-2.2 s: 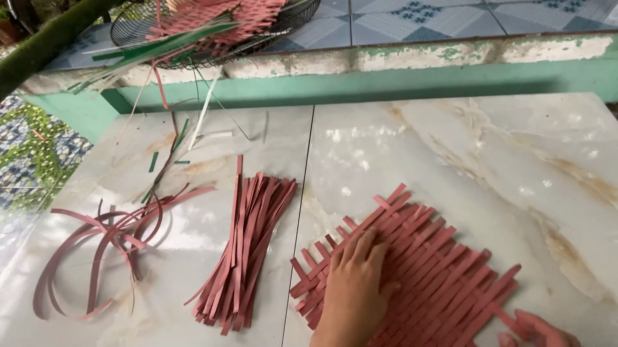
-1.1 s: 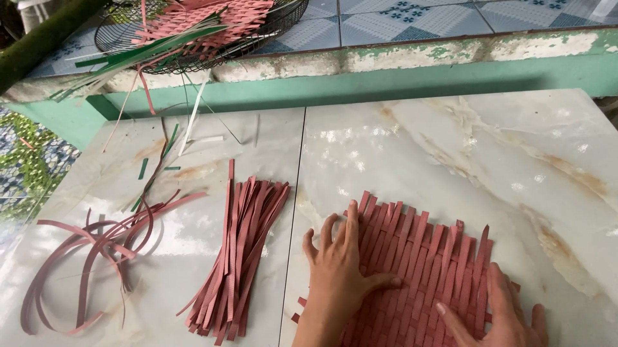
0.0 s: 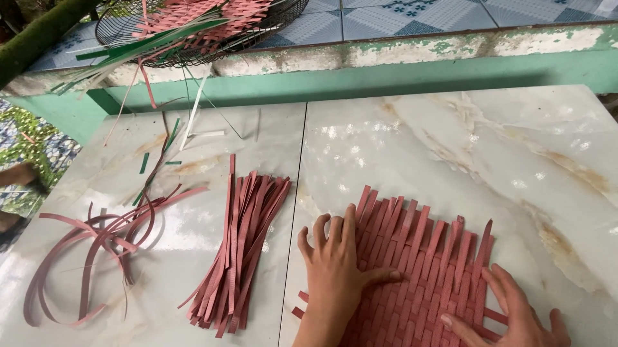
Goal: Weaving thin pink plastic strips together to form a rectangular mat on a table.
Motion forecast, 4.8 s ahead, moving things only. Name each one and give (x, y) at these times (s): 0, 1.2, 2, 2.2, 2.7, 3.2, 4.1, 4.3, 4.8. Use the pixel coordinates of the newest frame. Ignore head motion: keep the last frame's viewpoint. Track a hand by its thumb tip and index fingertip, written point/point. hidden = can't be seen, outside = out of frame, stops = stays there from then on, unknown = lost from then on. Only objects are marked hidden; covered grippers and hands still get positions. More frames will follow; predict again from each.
left hand: (405, 274)/(349, 208) (397, 272)/(384, 234) (399, 272)/(378, 238) (399, 272)/(378, 239) (397, 273)/(377, 240) (396, 273)/(376, 251) (394, 286)/(414, 260) (394, 284)/(415, 266) (363, 268)/(338, 231)
right hand: (442, 316)/(497, 266) (413, 303)/(452, 232) (413, 302)/(455, 225) (413, 301)/(446, 224) (413, 300)/(445, 224) (418, 310)/(475, 238) (438, 315)/(455, 240) (438, 316)/(458, 244) (400, 343)/(433, 283)

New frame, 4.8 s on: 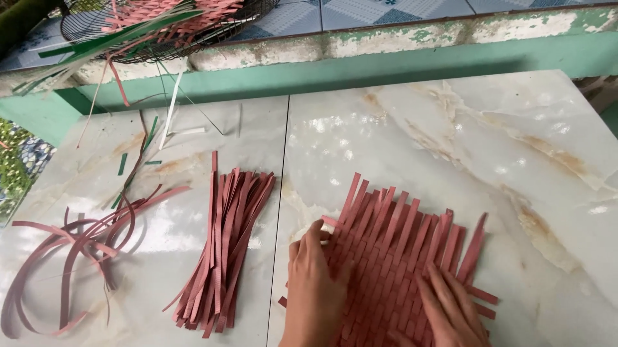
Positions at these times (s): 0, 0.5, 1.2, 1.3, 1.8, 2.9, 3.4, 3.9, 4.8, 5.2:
pink woven mat: (388, 283) (389, 282) (385, 285) (385, 284) (385, 283) (384, 284) (380, 278) (379, 278) (373, 279) (373, 280)
left hand: (349, 260)/(323, 224) (321, 259)/(318, 221) (301, 281)/(318, 259) (301, 270)/(318, 253) (304, 274)/(322, 254) (289, 329)/(328, 286) (298, 328)/(327, 294) (293, 330)/(328, 290) (427, 331)/(397, 265) (426, 335)/(407, 266)
right hand: (388, 331)/(418, 271) (389, 330)/(415, 270) (384, 331)/(411, 271) (382, 334)/(411, 272) (385, 328)/(414, 272) outside/(413, 271) outside/(412, 272) outside/(412, 268) (469, 319)/(463, 309) (467, 316)/(459, 306)

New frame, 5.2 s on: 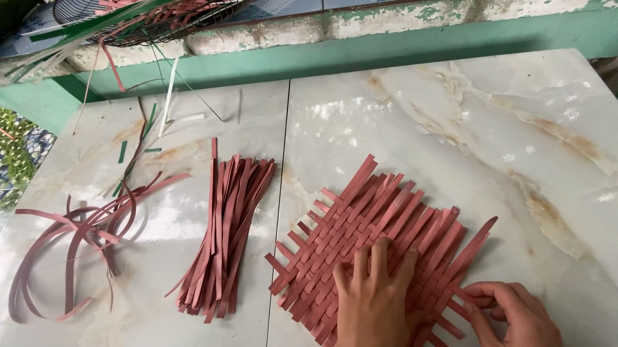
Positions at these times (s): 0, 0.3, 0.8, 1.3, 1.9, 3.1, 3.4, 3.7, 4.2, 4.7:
left hand: (429, 320)/(410, 251) (425, 322)/(408, 249) (389, 278)/(373, 212) (388, 275)/(366, 213) stops
right hand: (470, 302)/(463, 292) (469, 305)/(460, 291) (437, 308)/(460, 275) (438, 305)/(461, 280) (436, 308)/(466, 274) (437, 307)/(464, 275) (437, 306)/(464, 273) (438, 307)/(463, 277) (477, 288)/(475, 290) (480, 288)/(480, 293)

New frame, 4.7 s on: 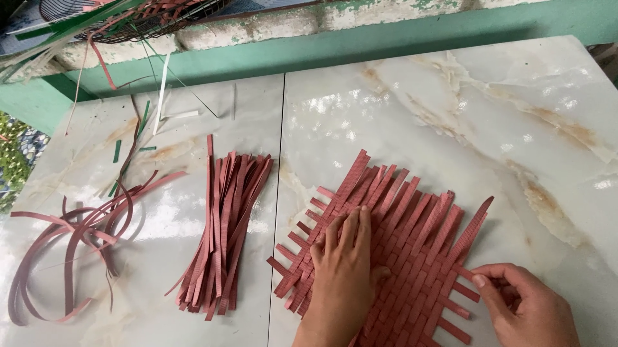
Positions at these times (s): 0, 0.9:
right hand: (478, 279)/(478, 283) (445, 292)/(464, 274)

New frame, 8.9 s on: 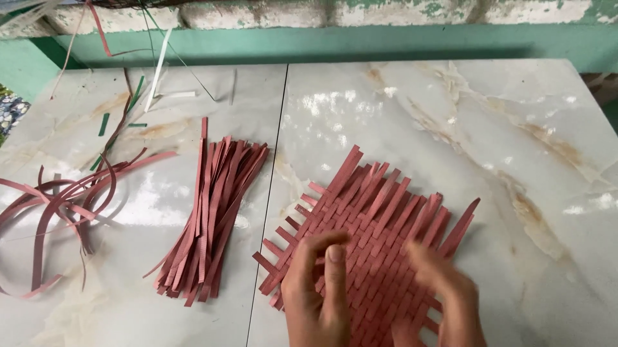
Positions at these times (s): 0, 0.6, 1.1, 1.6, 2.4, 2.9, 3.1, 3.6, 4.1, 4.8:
left hand: (338, 246)/(355, 236) (358, 248)/(351, 217) (358, 247)/(351, 214) (359, 247)/(354, 215) (359, 244)/(354, 215) (358, 247)/(353, 213) (358, 246)/(352, 214) (368, 260)/(345, 217) (360, 254)/(339, 217) (249, 225)/(246, 208)
right hand: (402, 256)/(430, 205) (370, 256)/(392, 215) unknown

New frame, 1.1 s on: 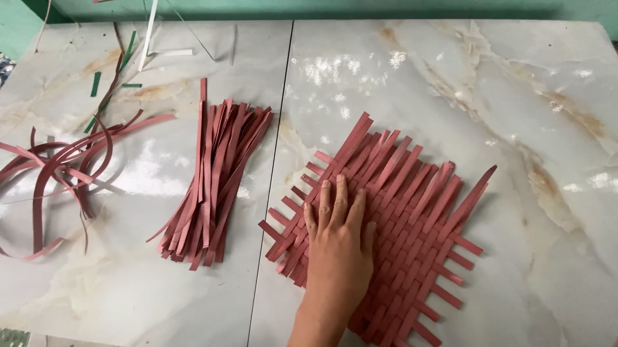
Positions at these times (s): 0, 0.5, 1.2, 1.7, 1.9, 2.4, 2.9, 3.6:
left hand: (368, 222)/(362, 189) (369, 222)/(364, 189) (369, 219)/(364, 189) (368, 222)/(363, 188) (367, 221)/(362, 189) (376, 236)/(356, 191) (370, 229)/(349, 191) (255, 197)/(252, 180)

